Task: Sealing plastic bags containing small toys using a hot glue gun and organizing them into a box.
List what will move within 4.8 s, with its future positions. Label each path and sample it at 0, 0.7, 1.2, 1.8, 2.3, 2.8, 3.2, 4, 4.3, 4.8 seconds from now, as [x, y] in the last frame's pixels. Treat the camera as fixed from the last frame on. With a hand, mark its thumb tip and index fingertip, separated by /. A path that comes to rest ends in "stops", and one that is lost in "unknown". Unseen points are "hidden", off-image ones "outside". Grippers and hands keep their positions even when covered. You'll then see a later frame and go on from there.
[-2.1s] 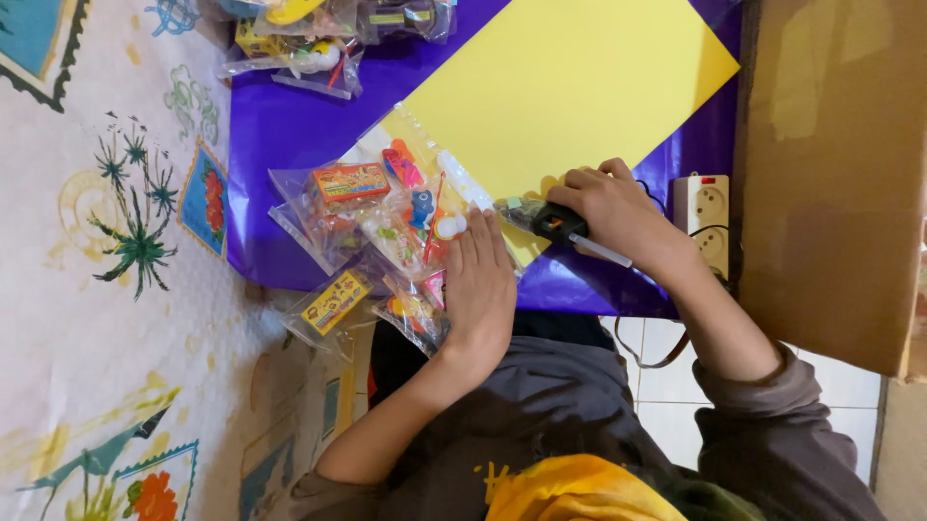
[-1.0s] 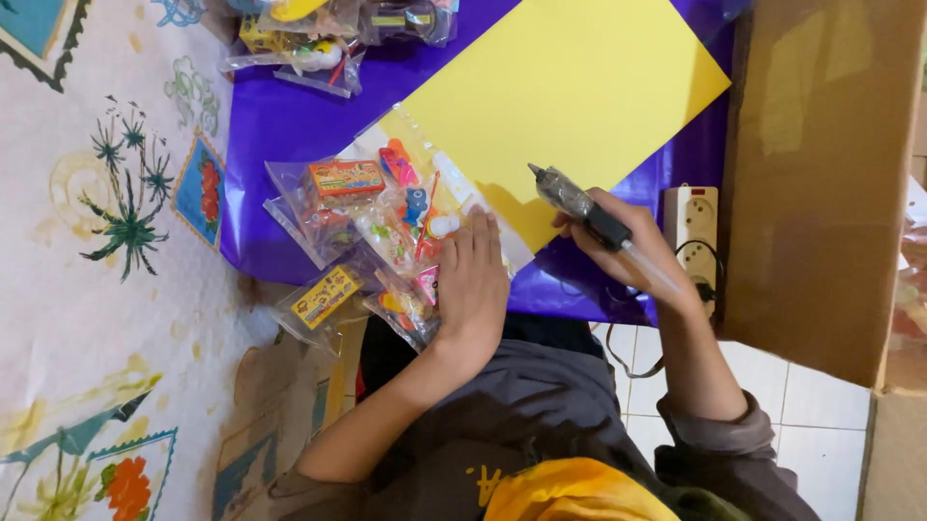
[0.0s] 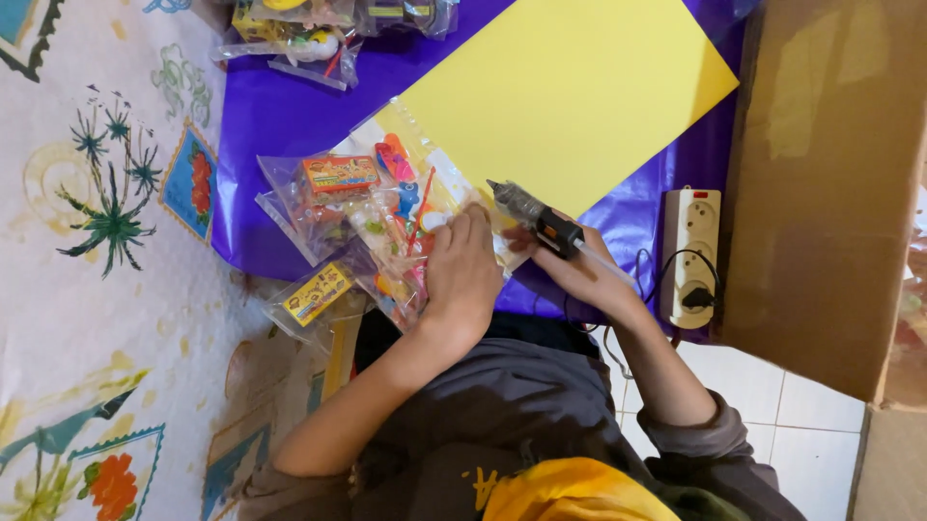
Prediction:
black hot glue gun: [543, 221] [550, 199] [533, 209] [539, 209] [541, 211] [541, 211] [553, 203] [592, 237] [554, 247] [545, 239]
clear toy bag with pink box and red stick: [413, 240] [411, 238] [410, 239] [411, 238] [419, 245] [415, 242] [415, 243] [416, 214] stops
left hand: [492, 263]/[478, 215] [496, 265]/[487, 210] [496, 251]/[483, 204] [495, 258]/[480, 206] [506, 261]/[493, 235] [512, 276]/[481, 214] [511, 243]/[482, 210] [493, 229]/[473, 229] [487, 216]/[468, 220] [489, 214]/[470, 223]
right hand: [519, 245]/[517, 240] [532, 228]/[515, 212] [515, 237]/[512, 229] [516, 236]/[518, 239] [518, 237]/[515, 233] [506, 238]/[505, 234] [511, 234]/[509, 219] [571, 253]/[566, 242] [541, 269]/[548, 255] [535, 262]/[543, 250]

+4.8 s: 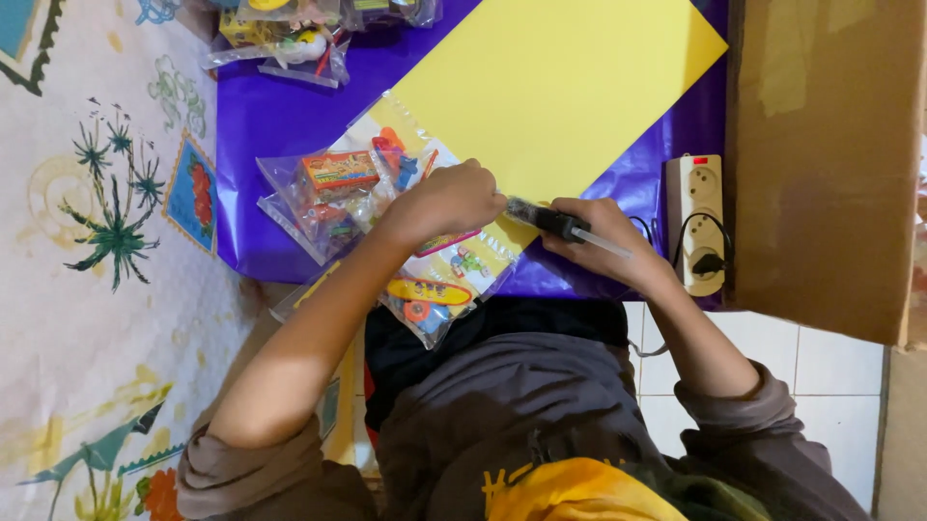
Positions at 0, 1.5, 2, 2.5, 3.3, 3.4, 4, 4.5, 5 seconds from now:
black hot glue gun: [552, 220] [556, 221] [557, 222] [555, 221] [668, 222] [665, 228] [626, 245] [611, 257] [596, 240]
clear toy bag with pink box and red stick: [426, 204] [429, 205] [429, 206] [430, 207] [420, 226] [422, 226] [424, 238] stops
left hand: [494, 200]/[475, 212] [499, 202]/[480, 211] [496, 206]/[479, 219] [500, 207]/[481, 223] [503, 246]/[492, 218] [502, 243]/[492, 217] [511, 262]/[487, 214] [509, 246]/[499, 212] [501, 240]/[496, 212]
right hand: [545, 244]/[551, 231] [547, 241]/[558, 234] [549, 243]/[556, 231] [562, 245]/[560, 226] [619, 217]/[631, 197] [621, 209]/[634, 201] [601, 201]/[616, 206] [615, 197]/[611, 216] [636, 179]/[614, 206]

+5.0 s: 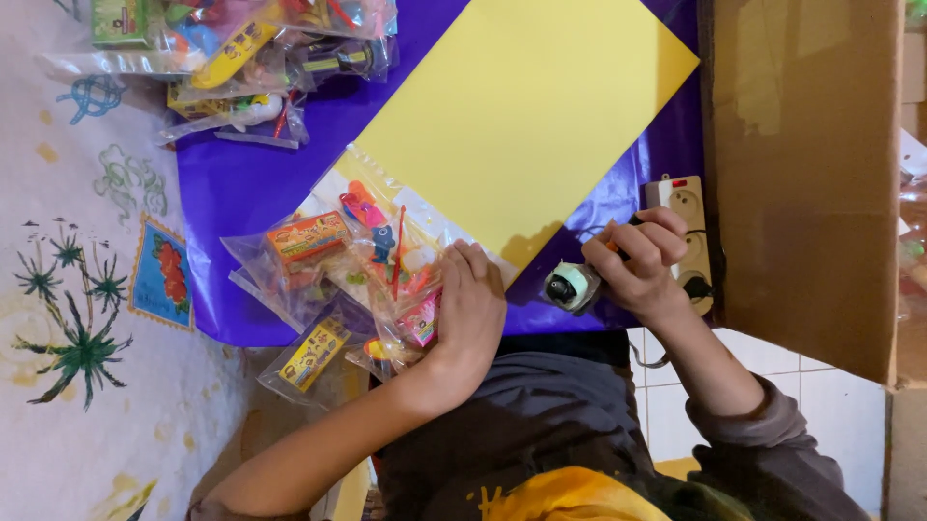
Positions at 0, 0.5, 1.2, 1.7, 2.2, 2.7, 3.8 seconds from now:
black hot glue gun: [578, 284] [570, 282] [582, 258] [556, 256] [551, 254] stops
clear toy bag with pink box and red stick: [411, 289] [410, 290] [411, 266] stops
left hand: [484, 283]/[477, 253] [490, 279]/[478, 255] [485, 277]/[471, 273] [484, 256]/[469, 261] [484, 258]/[469, 265] [483, 258]/[468, 268] [473, 256]/[458, 280]
right hand: [613, 219]/[593, 247] [580, 234]/[570, 245] [561, 283]/[573, 296] [540, 287]/[559, 297] [533, 279]/[560, 281] [532, 282]/[558, 284] [540, 277]/[560, 283]

